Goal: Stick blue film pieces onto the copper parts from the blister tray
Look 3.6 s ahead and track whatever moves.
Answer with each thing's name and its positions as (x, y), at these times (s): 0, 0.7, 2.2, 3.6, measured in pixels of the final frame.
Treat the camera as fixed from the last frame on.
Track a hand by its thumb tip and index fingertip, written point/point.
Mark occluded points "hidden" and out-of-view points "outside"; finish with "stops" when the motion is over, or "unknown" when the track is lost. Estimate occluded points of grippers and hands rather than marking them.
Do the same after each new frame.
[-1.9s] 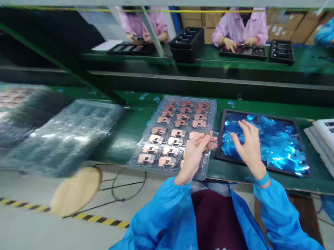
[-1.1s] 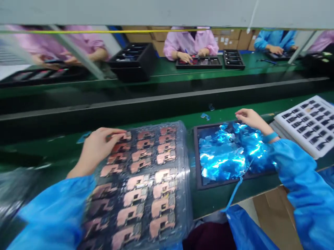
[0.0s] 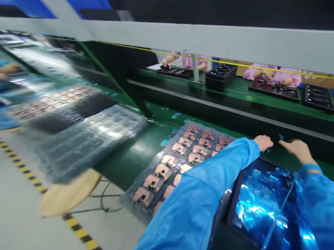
clear plastic blister tray: (94, 140) (94, 140) (59, 138) (189, 171)
small part with blue film: (268, 149) (130, 159) (141, 171) (141, 171)
small part with blue film: (282, 138) (144, 139) (164, 146) (164, 146)
left hand: (262, 147)/(268, 148) (129, 163)/(139, 155) (50, 168)/(40, 164) (141, 185)/(140, 172)
right hand: (277, 136)/(284, 144) (147, 147)/(156, 139) outside (221, 219)/(230, 194)

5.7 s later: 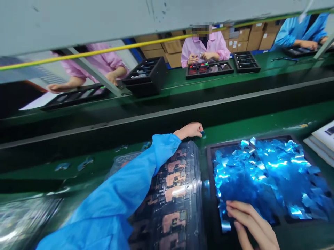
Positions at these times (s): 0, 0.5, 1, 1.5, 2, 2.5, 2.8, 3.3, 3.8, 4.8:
flat copper part: (201, 132) (227, 202) outside outside (213, 238) (211, 232) (211, 243) outside outside (176, 159)
left hand: (203, 137)/(202, 133) (237, 211)/(231, 207) outside outside/(234, 242) (210, 236)/(213, 224) (212, 234)/(207, 222) (210, 247)/(205, 232) outside outside (179, 160)/(181, 150)

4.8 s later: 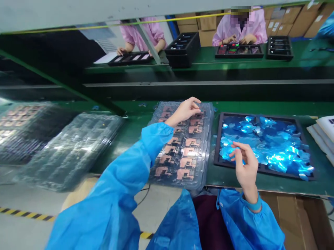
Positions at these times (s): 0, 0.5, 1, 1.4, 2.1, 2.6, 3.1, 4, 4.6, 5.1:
flat copper part: hidden (217, 108) (222, 104) (238, 134) (222, 153) (224, 154) (207, 139) (216, 147) (200, 118) (200, 118)
left hand: (200, 110)/(201, 105) (213, 100)/(216, 101) (221, 109)/(222, 105) (236, 138)/(234, 136) (221, 155)/(220, 154) (223, 157)/(223, 149) (208, 139)/(203, 139) (215, 142)/(210, 141) (199, 119)/(203, 119) (220, 101)/(223, 99)
right hand: (238, 150)/(233, 145) (240, 146)/(234, 144) (246, 146)/(239, 143) (238, 140)/(240, 134) (228, 154)/(224, 148) (227, 159)/(220, 155) (246, 154)/(242, 149) (225, 147)/(219, 143) (237, 148)/(232, 142) (239, 148)/(233, 143)

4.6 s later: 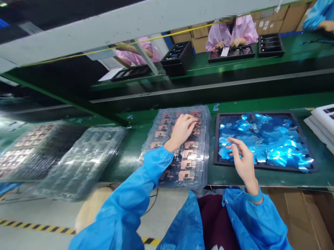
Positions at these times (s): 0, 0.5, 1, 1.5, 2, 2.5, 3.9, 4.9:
flat copper part: (216, 108) (216, 108) (220, 118) (228, 142) (215, 159) (211, 164) (205, 151) hidden
left hand: (196, 122)/(199, 121) (214, 102)/(217, 100) unknown
right hand: (232, 145)/(228, 140) (235, 145)/(229, 141) (238, 141)/(232, 137) (230, 141)/(232, 138) (219, 157)/(216, 157) (217, 162)/(210, 159) (211, 153)/(208, 149) (230, 148)/(223, 144)

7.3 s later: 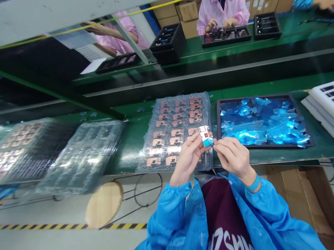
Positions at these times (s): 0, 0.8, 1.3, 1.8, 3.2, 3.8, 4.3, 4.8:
flat copper part: (206, 135) (208, 133) (207, 133) (208, 136) (195, 119) hidden hidden hidden
flat copper part: hidden (215, 97) (215, 97) (215, 97) (215, 97) (215, 97) (238, 86) (285, 62)
left hand: (205, 135)/(208, 133) (208, 129)/(205, 131) (208, 131)/(206, 132) (208, 131)/(204, 135) (195, 115)/(197, 117) (222, 94)/(223, 94) unknown
right hand: (217, 149)/(210, 149) (218, 137)/(213, 131) (215, 136)/(215, 137) (221, 130)/(221, 132) (232, 127)/(226, 132) (236, 129)/(230, 134) (243, 125)/(237, 130) (256, 121)/(255, 116)

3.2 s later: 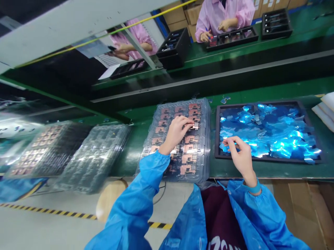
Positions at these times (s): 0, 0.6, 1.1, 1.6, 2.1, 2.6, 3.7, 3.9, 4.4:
flat copper part: (224, 100) (224, 100) (230, 99) (238, 99) (233, 169) (242, 165) (227, 140) (228, 144) (192, 138)
left hand: (193, 123)/(195, 125) (223, 100)/(224, 99) unknown
right hand: (228, 139)/(223, 143) (233, 141)/(227, 145) (241, 137)/(235, 141) (255, 134)/(254, 127) (241, 167)/(238, 162) (247, 160)/(242, 158) (262, 136)/(259, 131) (245, 136)/(244, 127) (248, 145)/(241, 142)

